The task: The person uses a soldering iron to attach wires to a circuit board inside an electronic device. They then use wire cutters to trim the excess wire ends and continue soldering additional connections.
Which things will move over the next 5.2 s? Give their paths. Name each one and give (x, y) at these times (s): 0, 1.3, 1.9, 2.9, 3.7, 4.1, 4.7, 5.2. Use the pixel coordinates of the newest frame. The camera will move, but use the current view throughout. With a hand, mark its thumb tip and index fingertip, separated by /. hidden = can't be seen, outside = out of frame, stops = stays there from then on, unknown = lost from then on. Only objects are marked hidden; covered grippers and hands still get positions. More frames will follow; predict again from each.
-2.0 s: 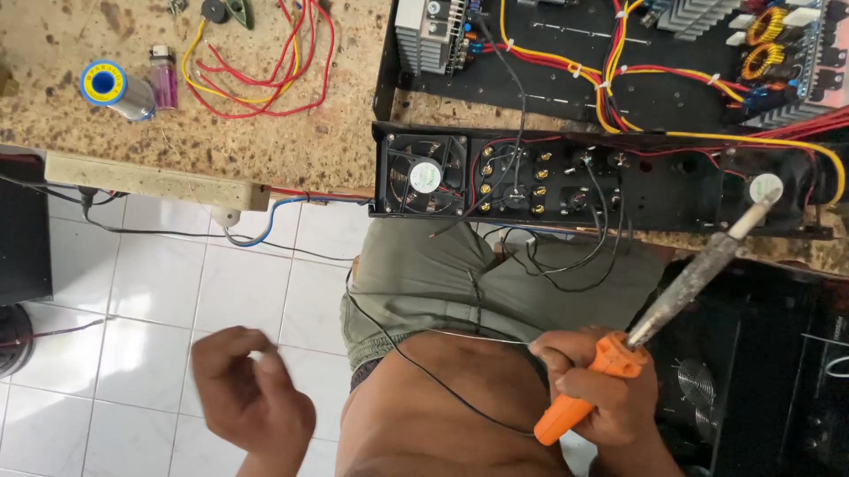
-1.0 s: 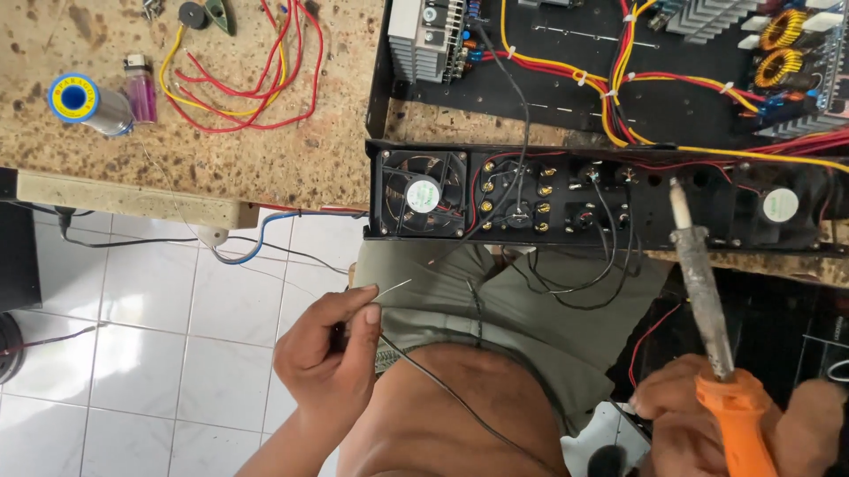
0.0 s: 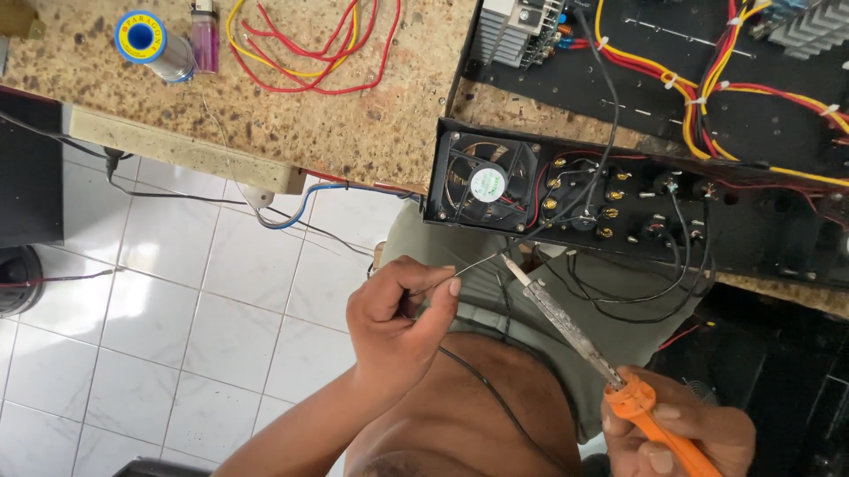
orange-handled soldering iron: (616, 380) (605, 374) (604, 372) (606, 373) (604, 371) (626, 384) (691, 387) (754, 395)
thin strand of solder wire: (459, 273) (461, 270) (468, 269) (473, 270) (478, 273) (453, 281) (426, 260) (392, 255)
left hand: (451, 281)/(448, 282) (456, 279)/(452, 280) (464, 276)/(462, 276) (474, 274)/(473, 271) (480, 274)/(478, 271) (447, 283)/(454, 278) (434, 256)/(444, 247) (509, 277)/(494, 260)
right hand: (662, 410)/(621, 390) (647, 398)/(616, 389) (643, 397)/(618, 403) (644, 398)/(620, 401) (644, 395)/(618, 405) (673, 409)/(622, 421) (733, 422)/(684, 416) (748, 420)/(749, 400)

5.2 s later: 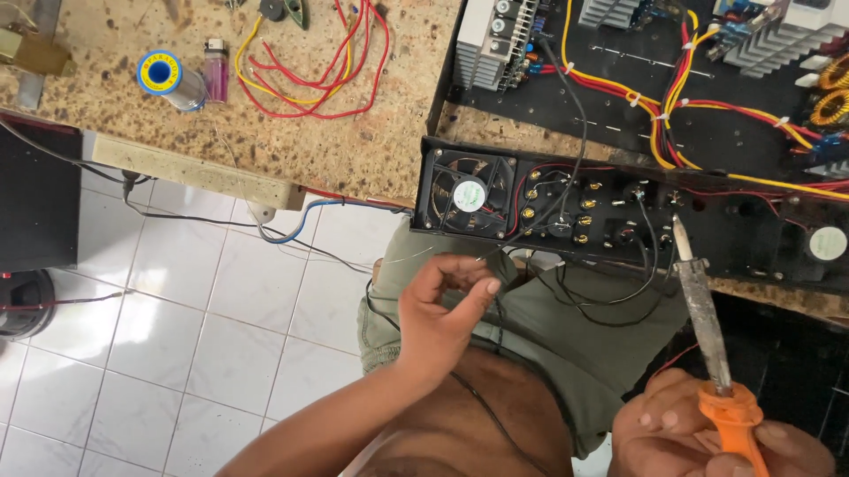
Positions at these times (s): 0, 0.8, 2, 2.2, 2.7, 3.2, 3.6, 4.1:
orange-handled soldering iron: (723, 388) (753, 400) (845, 300) outside (790, 134) (806, 146) (801, 155) (771, 183)
short black wire: (581, 156) (577, 157) (206, 150) (331, 165) (413, 123) (482, 145) (456, 162) (445, 170)
left hand: (492, 283)/(478, 267) (490, 253)/(479, 250) (136, 230)/(157, 197) (280, 177)/(271, 187) (420, 202)/(399, 201) (522, 185)/(523, 181) (549, 197)/(549, 200) (542, 208)/(546, 210)
right hand: (720, 414)/(717, 392) (731, 434)/(749, 426) (724, 333)/(791, 348) (670, 243)/(771, 243) (654, 213)/(720, 181) (659, 212)/(734, 196) (662, 209)/(735, 199) (658, 217)/(727, 207)

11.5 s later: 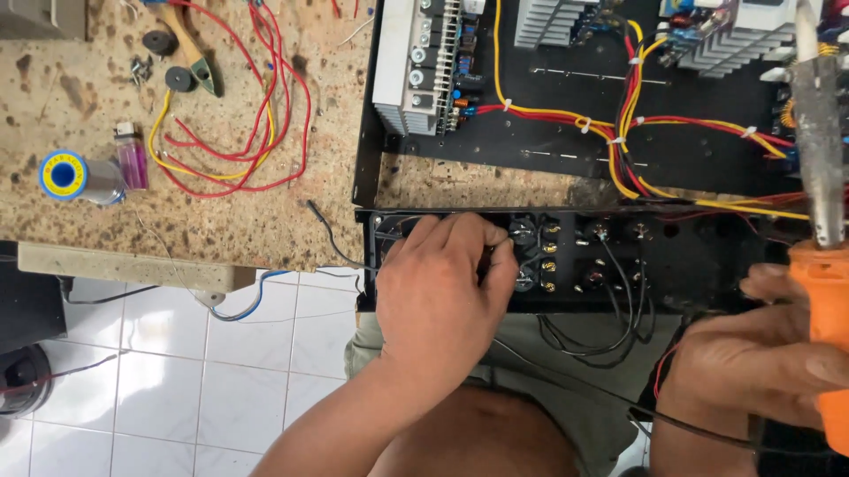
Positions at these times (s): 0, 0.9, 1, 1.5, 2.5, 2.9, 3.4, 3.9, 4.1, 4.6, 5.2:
orange-handled soldering iron: (829, 241) (791, 244) (791, 244) (788, 244) (472, 306) outside outside outside stops
left hand: (497, 243)/(487, 259) (500, 250)/(488, 263) (501, 250)/(490, 261) (500, 247)/(491, 262) outside/(451, 425) outside outside (191, 227)/(206, 234) (442, 294)/(446, 272) (454, 264)/(471, 240) (457, 258)/(481, 237)
right hand: (830, 368)/(803, 289) (817, 358)/(825, 301) (812, 358)/(845, 307) (812, 360)/(846, 309) (484, 412)/(507, 370) outside outside/(408, 440) (600, 329)/(599, 316) (582, 260)/(577, 252) (577, 236)/(562, 231) (576, 231)/(558, 227)

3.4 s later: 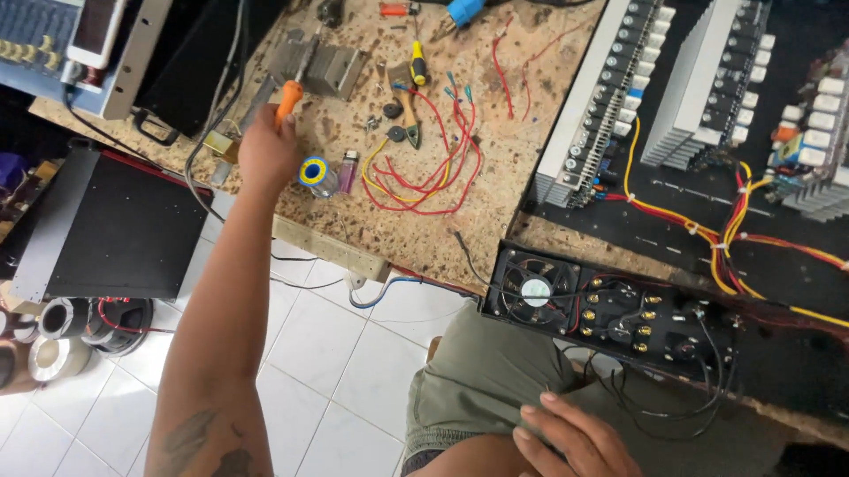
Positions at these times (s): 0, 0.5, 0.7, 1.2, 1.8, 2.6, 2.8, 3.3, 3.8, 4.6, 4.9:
orange-handled soldering iron: (297, 82) (415, 121) stops
short black wire: (511, 293) (511, 293) (504, 291) (494, 286) (490, 292) (487, 293) (487, 293) (486, 290) (487, 294) (492, 287) (497, 265)
left hand: (284, 116)/(283, 120) (424, 210)/(430, 217) (580, 297)/(585, 284) (585, 287)/(601, 274) (588, 284)/(608, 274) (585, 283)/(604, 276) (584, 280)/(600, 277) (581, 277)/(604, 274) (581, 298)/(609, 290) (576, 303)/(597, 309) (582, 307)/(587, 312)
right hand: (520, 471)/(508, 423) (704, 363)/(704, 354) (694, 305)/(691, 299) (691, 291)/(678, 284) (689, 289)/(673, 283) (683, 287)/(665, 285) (687, 287)/(669, 284) (686, 289)/(663, 288) (662, 300)/(638, 292) (668, 300)/(633, 291) (683, 299)/(645, 291)

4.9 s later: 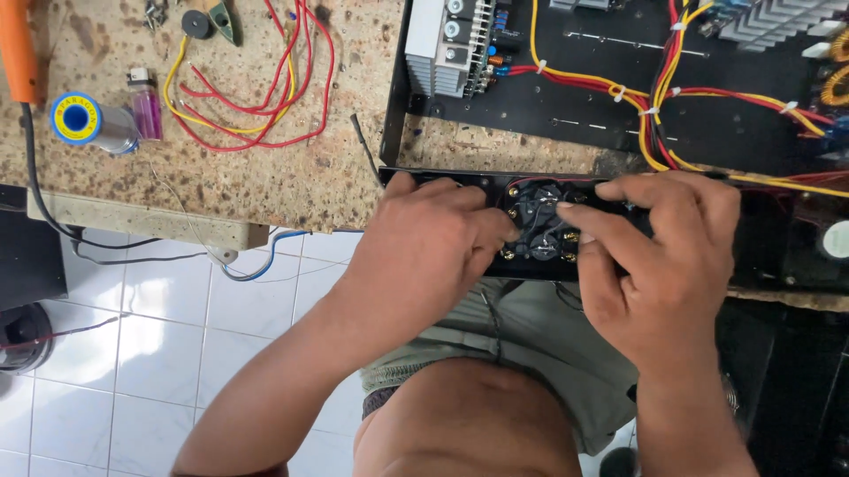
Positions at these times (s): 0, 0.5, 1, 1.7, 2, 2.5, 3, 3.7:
short black wire: (391, 196) (398, 199) (400, 202) (404, 228) (402, 227) (404, 252) (395, 246) (398, 215)
left hand: (491, 242)/(498, 246) (501, 240)/(506, 238) (498, 245)/(506, 239) (543, 241)/(517, 230) (543, 239)/(520, 232) (545, 229)/(523, 245) (495, 248)/(509, 233) (493, 242)/(488, 240)
right hand: (607, 212)/(561, 210) (644, 221)/(615, 214) (602, 214)/(571, 207) (594, 203)/(563, 194) (574, 189)/(568, 199) (590, 199)/(565, 202) (588, 212)/(558, 209) (577, 209)/(555, 206)

